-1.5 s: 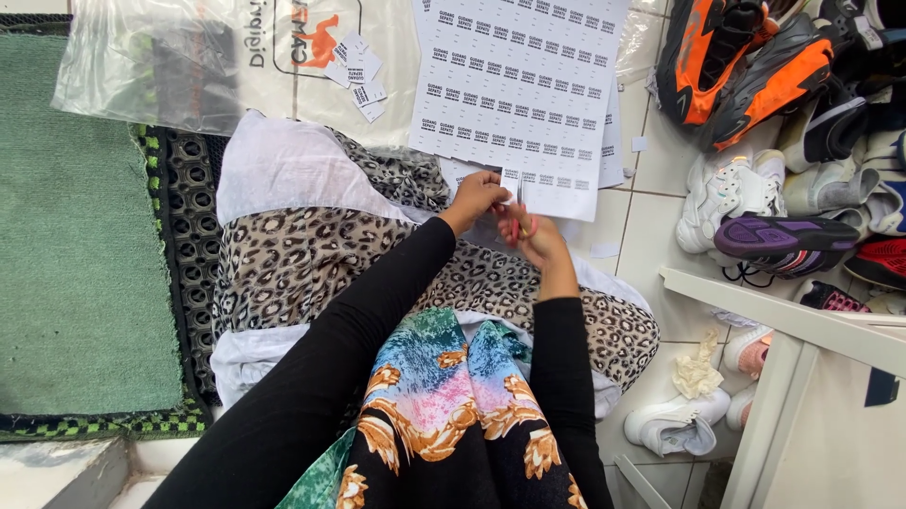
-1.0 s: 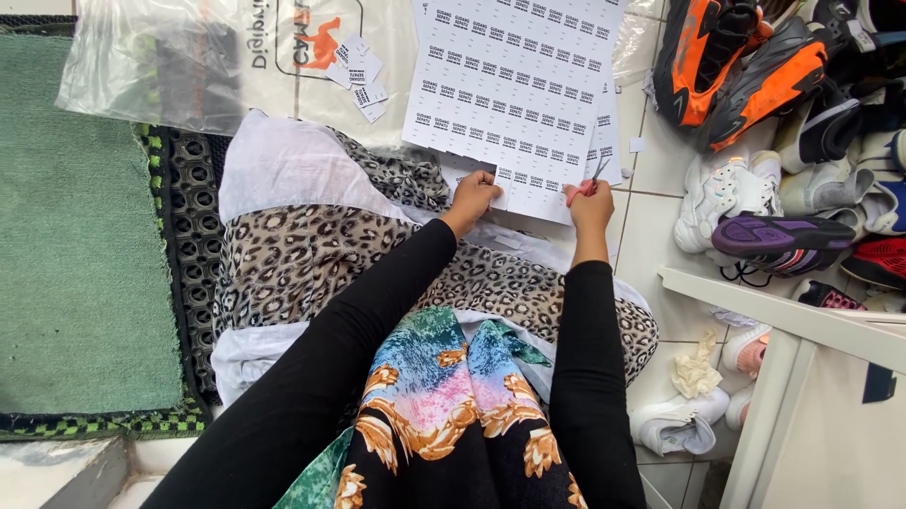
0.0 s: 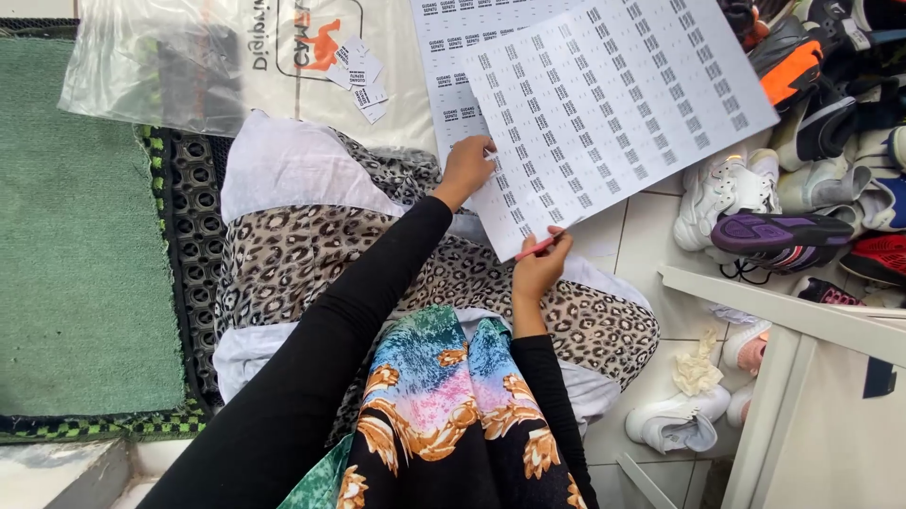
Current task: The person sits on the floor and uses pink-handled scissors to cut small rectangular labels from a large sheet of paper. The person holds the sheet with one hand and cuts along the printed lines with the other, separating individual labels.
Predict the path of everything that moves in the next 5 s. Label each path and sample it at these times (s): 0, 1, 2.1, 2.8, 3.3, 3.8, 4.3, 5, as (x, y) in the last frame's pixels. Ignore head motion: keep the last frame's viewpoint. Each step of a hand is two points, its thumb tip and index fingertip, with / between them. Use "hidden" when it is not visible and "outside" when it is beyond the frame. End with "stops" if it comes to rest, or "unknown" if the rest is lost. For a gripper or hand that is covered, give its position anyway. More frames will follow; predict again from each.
pink-handled scissors: (539, 246) (495, 213) (495, 213) (506, 209) (509, 202) (509, 198) stops
large printed label sheet: (612, 113) (585, 107) (586, 103) stops
left hand: (494, 164)/(497, 151) (476, 178)/(476, 170) (478, 178)/(481, 177) stops
right hand: (530, 239)/(549, 231) (496, 204)/(478, 215) (496, 198)/(481, 208) (497, 203)/(492, 210) (498, 207)/(496, 208) (497, 208)/(496, 206) stops

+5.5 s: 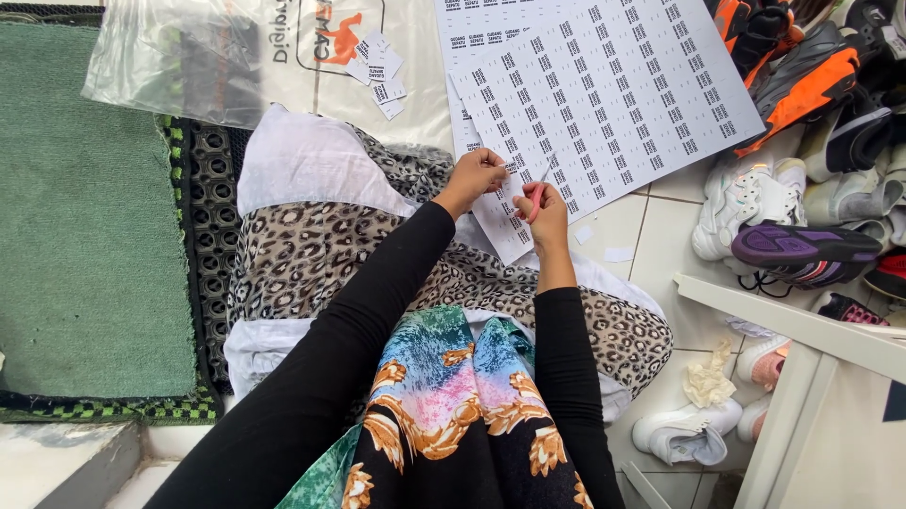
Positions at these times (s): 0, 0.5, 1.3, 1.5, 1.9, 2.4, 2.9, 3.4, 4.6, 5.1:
pink-handled scissors: (538, 197) (536, 221) (523, 220) (525, 220) (524, 217) (526, 205) (524, 205) (523, 206) (522, 205) (535, 204)
left hand: (506, 174)/(504, 167) (509, 177)/(509, 159) (516, 189)/(512, 172) (518, 189)/(512, 173) (517, 190)/(512, 173) (517, 174)/(514, 160) (517, 174)/(513, 159) (518, 174)/(513, 160) (516, 181)/(515, 165) (503, 165)/(511, 154)
right hand: (512, 198)/(525, 187) (508, 216)/(518, 217) (505, 222)/(504, 215) (505, 220)/(503, 213) (508, 218)/(503, 210) (512, 200)/(508, 200) (509, 200)/(506, 199) (505, 202)/(504, 199) (502, 201)/(503, 199) (512, 203)/(517, 197)

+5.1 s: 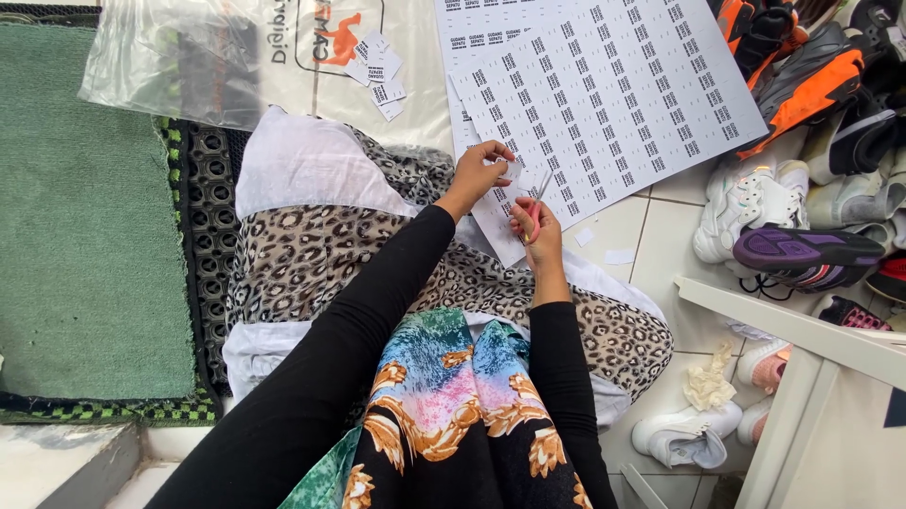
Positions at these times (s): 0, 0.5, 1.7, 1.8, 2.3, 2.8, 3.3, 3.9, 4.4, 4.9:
small cut paper label: (507, 168) (515, 181) stops
left hand: (504, 167)/(512, 156) (514, 181)/(515, 165) (522, 182)/(521, 158) (522, 182)/(520, 159) (521, 180)/(520, 160) (521, 180)/(520, 162) (521, 183)/(520, 164) (521, 189)/(521, 170) (521, 194)/(522, 176) (521, 198)/(522, 179)

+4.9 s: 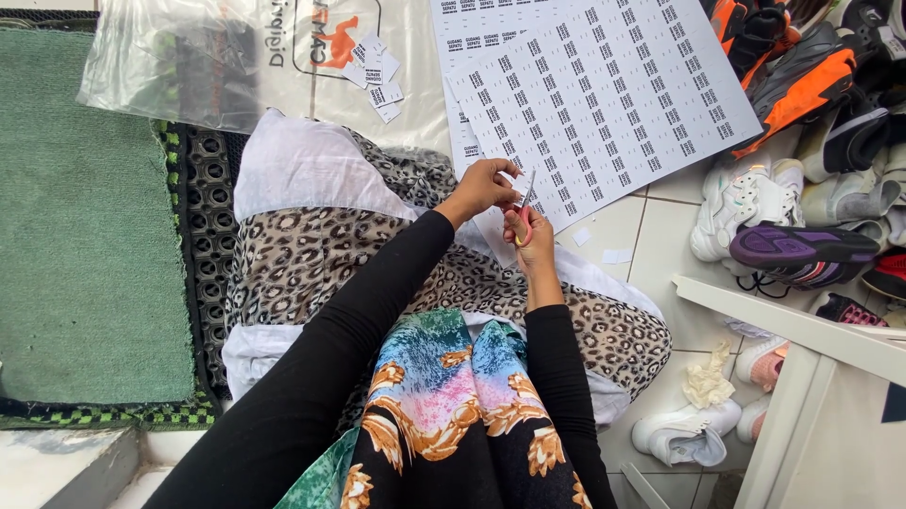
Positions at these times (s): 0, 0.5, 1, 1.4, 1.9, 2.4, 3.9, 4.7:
pink-handled scissors: (525, 211) (530, 220) (531, 220) (535, 182) (590, 211) (591, 239) (563, 255) (545, 236)
large printed label sheet: (599, 105) (599, 105) (599, 105) (599, 105) (593, 114) (581, 124) (526, 93) (522, 81)
small cut paper label: (520, 182) (466, 119) hidden hidden hidden hidden hidden hidden
left hand: (520, 198)/(521, 179) (471, 122)/(473, 115) (415, 74)/(431, 51) (485, 173)/(489, 145) (498, 164)/(479, 149) (512, 170)/(505, 148) (521, 201)/(514, 176) (497, 164)/(502, 166)
right hand: (506, 208)/(507, 210) (507, 213)/(511, 214) (508, 216)/(518, 209) (516, 191)/(533, 173) (577, 217)/(584, 206) (571, 231)/(591, 226) (537, 247)/(554, 244) (549, 210)/(548, 223)

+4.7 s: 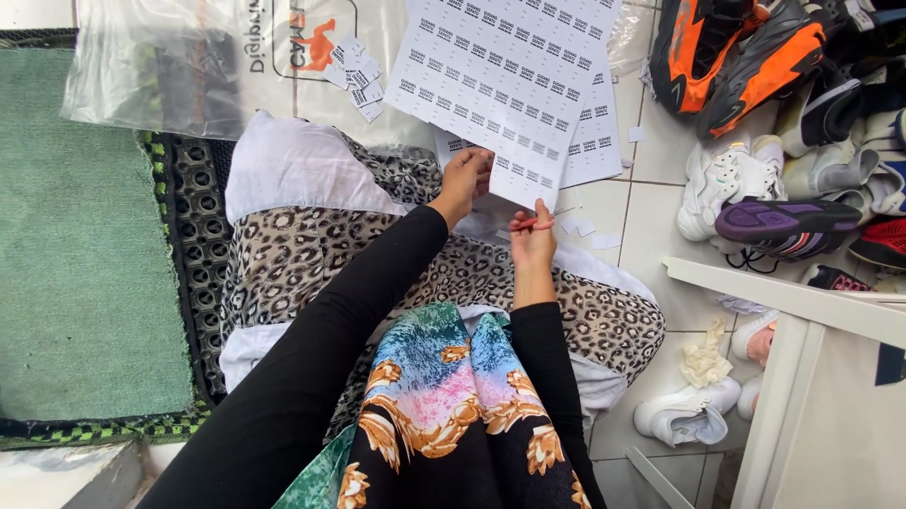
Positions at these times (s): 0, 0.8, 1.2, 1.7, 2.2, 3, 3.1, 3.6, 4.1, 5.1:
pink-handled scissors: (535, 222) (694, 233) (599, 271) (613, 201) (588, 213) (499, 231) (500, 228) (499, 219) stops
large printed label sheet: (503, 68) (565, 94) (562, 94) (580, 83) (707, 120) (635, 108) stops
left hand: (483, 153)/(488, 155) (579, 200)/(574, 183) (549, 208)/(529, 193) (499, 183)/(504, 110) (505, 160)/(498, 141) (486, 178)/(477, 164) (488, 181)/(478, 165) stops
right hand: (538, 196)/(538, 209) (671, 226)/(699, 209) (569, 258)/(589, 256) (583, 195)/(610, 182) (566, 198)/(588, 202) (489, 226)/(480, 228) (491, 221)/(482, 222) (495, 213)/(486, 215) stops

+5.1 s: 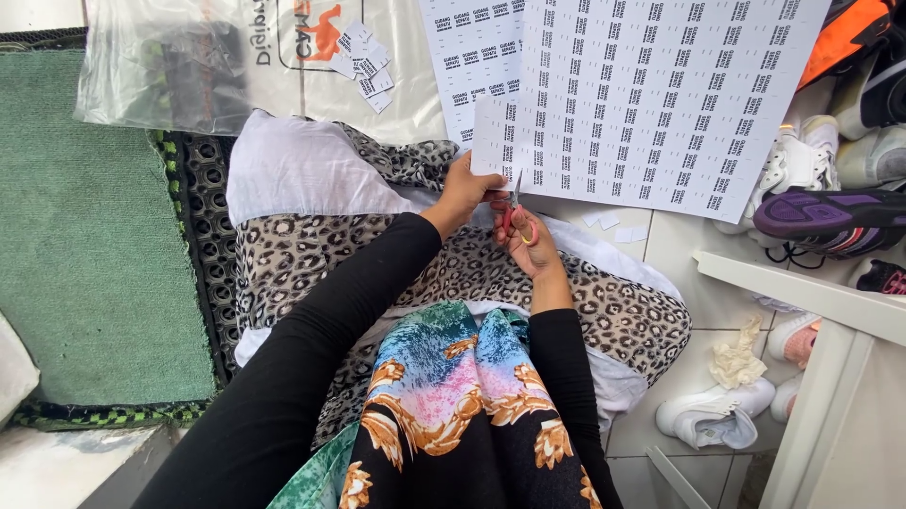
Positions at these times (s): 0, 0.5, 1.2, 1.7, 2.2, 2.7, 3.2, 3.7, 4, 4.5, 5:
pink-handled scissors: (512, 211) (514, 210) (515, 209) (517, 210) (518, 209) (520, 207) (520, 206) (521, 202) (529, 206) stops
left hand: (507, 180)/(494, 159) (508, 177)/(494, 158) (510, 181)/(498, 161) (512, 183)/(500, 164) (512, 184)/(501, 166) (510, 167)/(499, 166) (514, 171)/(502, 169) (514, 172)/(502, 169) (511, 160)/(499, 161) stops
right hand: (513, 207)/(501, 210) (509, 209)/(497, 207) (509, 205)/(497, 207) (508, 200)/(501, 209) (505, 198)/(505, 210) (509, 194)/(507, 209) (508, 190)/(506, 206) (506, 187)/(505, 200) (516, 186)/(508, 208) (523, 185)/(518, 212) (525, 183)/(514, 203)

